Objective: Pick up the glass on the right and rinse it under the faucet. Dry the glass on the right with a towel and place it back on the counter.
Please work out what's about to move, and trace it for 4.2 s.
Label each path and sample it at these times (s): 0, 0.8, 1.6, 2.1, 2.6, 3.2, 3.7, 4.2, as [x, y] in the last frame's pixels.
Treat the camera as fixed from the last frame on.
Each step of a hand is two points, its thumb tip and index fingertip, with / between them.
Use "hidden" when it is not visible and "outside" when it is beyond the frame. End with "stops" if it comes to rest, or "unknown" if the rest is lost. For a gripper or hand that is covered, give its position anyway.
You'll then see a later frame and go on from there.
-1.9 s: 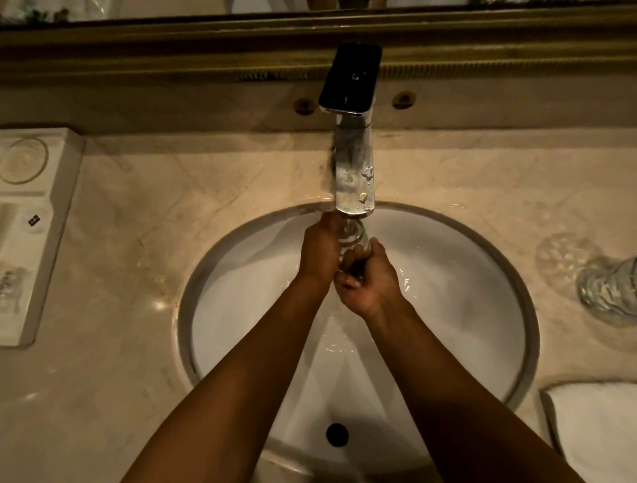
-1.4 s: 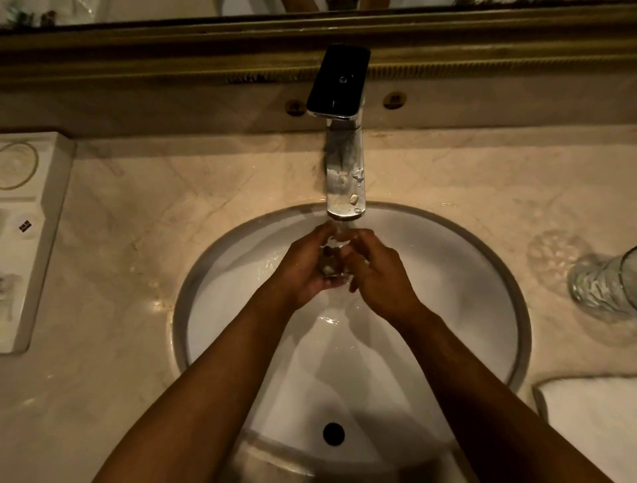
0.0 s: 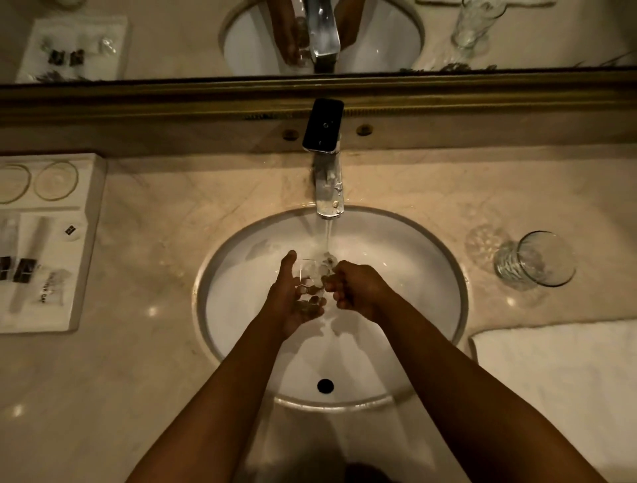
green-tinted drinking glass: [313, 283] [298, 296] [326, 281] [393, 327] [427, 384] [481, 430] [513, 443] [566, 463]
white hand towel: [572, 388] [572, 388] [572, 388] [572, 388] [572, 388] [616, 396] [499, 433] [495, 441]
left hand: [297, 253]/[325, 284] [299, 266]/[308, 281] [301, 251]/[319, 266] [381, 312]/[386, 325] [417, 373]/[423, 388] [477, 433]/[473, 434] [490, 476]/[551, 481] outside
right hand: [335, 272]/[328, 284] [330, 150]/[320, 167] [314, 297]/[332, 262] [382, 357]/[402, 305] [475, 425]/[511, 383] [604, 429]/[603, 405] outside/[553, 425] [593, 402]/[563, 367]

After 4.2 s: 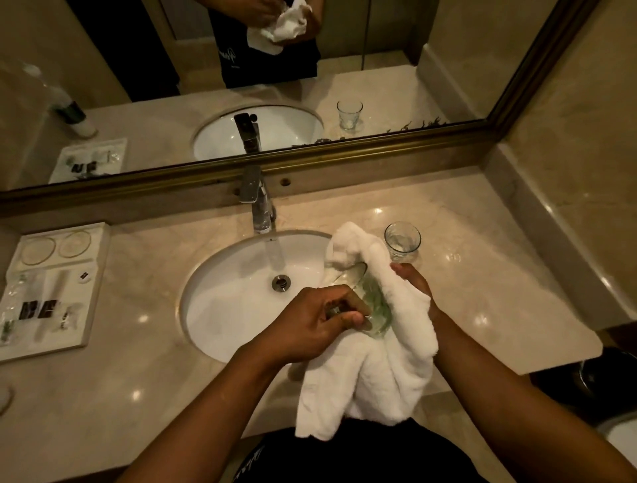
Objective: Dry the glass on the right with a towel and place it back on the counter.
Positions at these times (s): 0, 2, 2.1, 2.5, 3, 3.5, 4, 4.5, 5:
green-tinted drinking glass: [360, 299] [327, 275] [327, 276] [348, 275] [328, 266] [314, 282] [328, 304] [324, 314] [335, 296]
white hand towel: [376, 344] hidden [361, 294] [363, 319] [359, 311] [367, 279] [376, 347] [357, 338] [358, 338]
left hand: [359, 315]/[362, 313] [348, 302]/[348, 294] [347, 308]/[348, 298] [356, 301]/[334, 258] [339, 289]/[318, 250] [324, 307]/[315, 259] [349, 337]/[339, 278] [340, 301]/[332, 310] [331, 276]/[330, 272]

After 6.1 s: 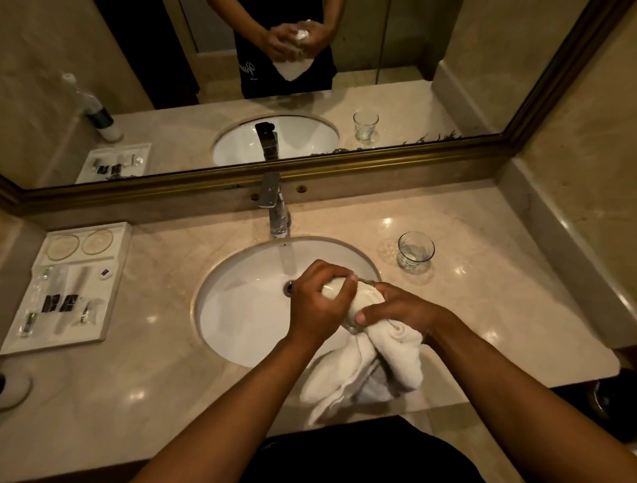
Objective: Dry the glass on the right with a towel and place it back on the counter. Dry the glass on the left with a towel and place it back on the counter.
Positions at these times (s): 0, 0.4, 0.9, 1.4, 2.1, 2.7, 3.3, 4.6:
green-tinted drinking glass: [348, 302] [336, 301] [342, 276] [331, 305] [346, 304] [352, 322] [362, 329] [476, 246]
white hand towel: [370, 354] [372, 330] [363, 318] [394, 289] [461, 295] [475, 340] [471, 331] [471, 331]
left hand: [347, 274]/[346, 278] [329, 279]/[332, 288] [339, 253]/[340, 255] [333, 290]/[334, 298] [350, 293]/[362, 301] [352, 311]/[365, 319] [348, 314]/[364, 318] [429, 270]/[415, 227]
right hand: [353, 325]/[336, 307] [337, 338]/[322, 301] [341, 304]/[339, 292] [354, 332]/[331, 314] [446, 312]/[444, 276] [405, 341]/[419, 322] [372, 361]/[371, 311] [463, 260]/[489, 239]

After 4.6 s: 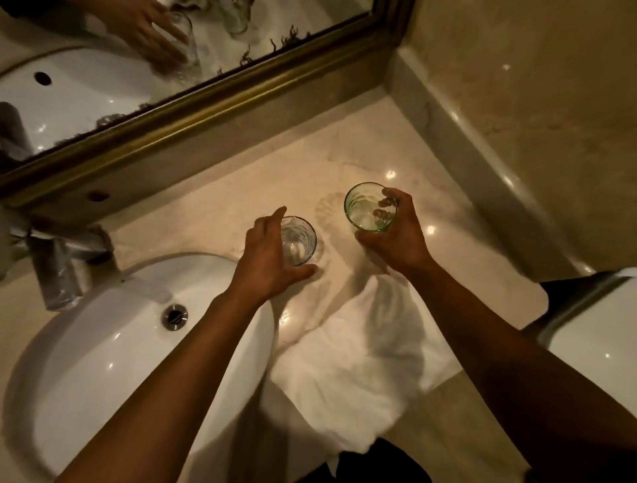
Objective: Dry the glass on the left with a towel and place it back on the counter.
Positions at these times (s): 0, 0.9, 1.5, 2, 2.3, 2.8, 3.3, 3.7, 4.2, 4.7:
clear drinking glass: [295, 242] [260, 294] [204, 433] [161, 471] outside [145, 472] [182, 446] [125, 464] [166, 459] outside
white hand towel: [363, 359] [363, 359] [387, 361] outside outside outside outside [127, 469] outside outside
left hand: [315, 270]/[283, 209] [282, 319]/[241, 267] [237, 448]/[173, 409] outside/[162, 430] outside/[127, 456] outside/[133, 477] outside [153, 479]/[150, 482] outside outside
right hand: [357, 236]/[385, 193] [326, 399]/[336, 355] [328, 385]/[333, 362] outside [144, 480]/outside [158, 475]/[155, 423] [171, 389]/[181, 369] outside/[131, 402] [189, 371]/[148, 436] outside/[112, 475]

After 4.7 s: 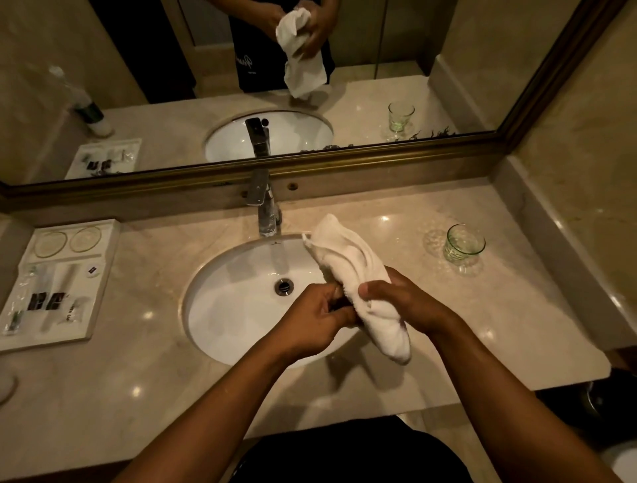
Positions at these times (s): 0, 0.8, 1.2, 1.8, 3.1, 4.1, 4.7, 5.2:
clear drinking glass: [340, 298] [341, 279] [344, 308] [331, 285] [340, 337] [333, 304] [315, 283] [303, 297]
white hand towel: [359, 281] [366, 312] [369, 326] [378, 291] [365, 369] [351, 352] [339, 346] [326, 338]
left hand: [357, 312]/[363, 317] [364, 305]/[356, 301] [350, 315]/[334, 315] [357, 308]/[333, 269] [334, 364]/[340, 332] [344, 337]/[344, 280] [306, 261]/[312, 258] [292, 271]/[302, 282]

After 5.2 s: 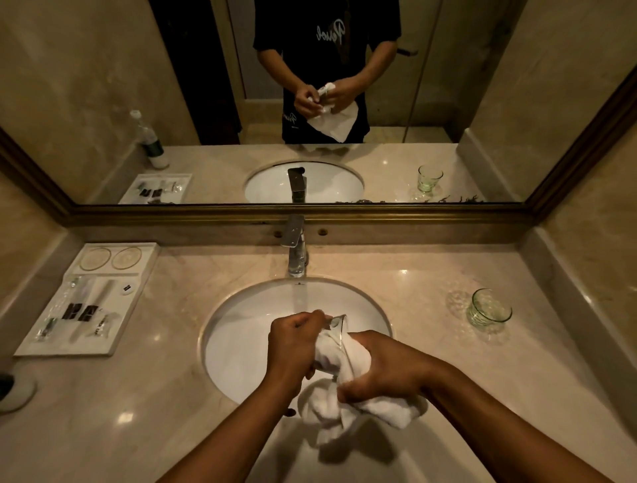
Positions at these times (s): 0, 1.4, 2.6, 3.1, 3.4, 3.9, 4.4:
clear drinking glass: [330, 345] [324, 348] [350, 374] [376, 350] [413, 331] [435, 311] [439, 311]
white hand towel: [350, 390] [349, 364] [367, 386] [406, 333] [469, 347] [485, 351] [494, 350]
left hand: [322, 317]/[332, 329] [318, 330]/[314, 335] [344, 406]/[362, 365] [397, 367]/[382, 333] [426, 359]/[403, 315] [443, 335]/[428, 294] [426, 331]/[415, 310]
right hand: [341, 395]/[327, 354] [344, 385]/[325, 359] [381, 409]/[364, 388] [409, 364]/[413, 319] [456, 375]/[481, 339] [467, 379]/[498, 342] [474, 374]/[512, 344]

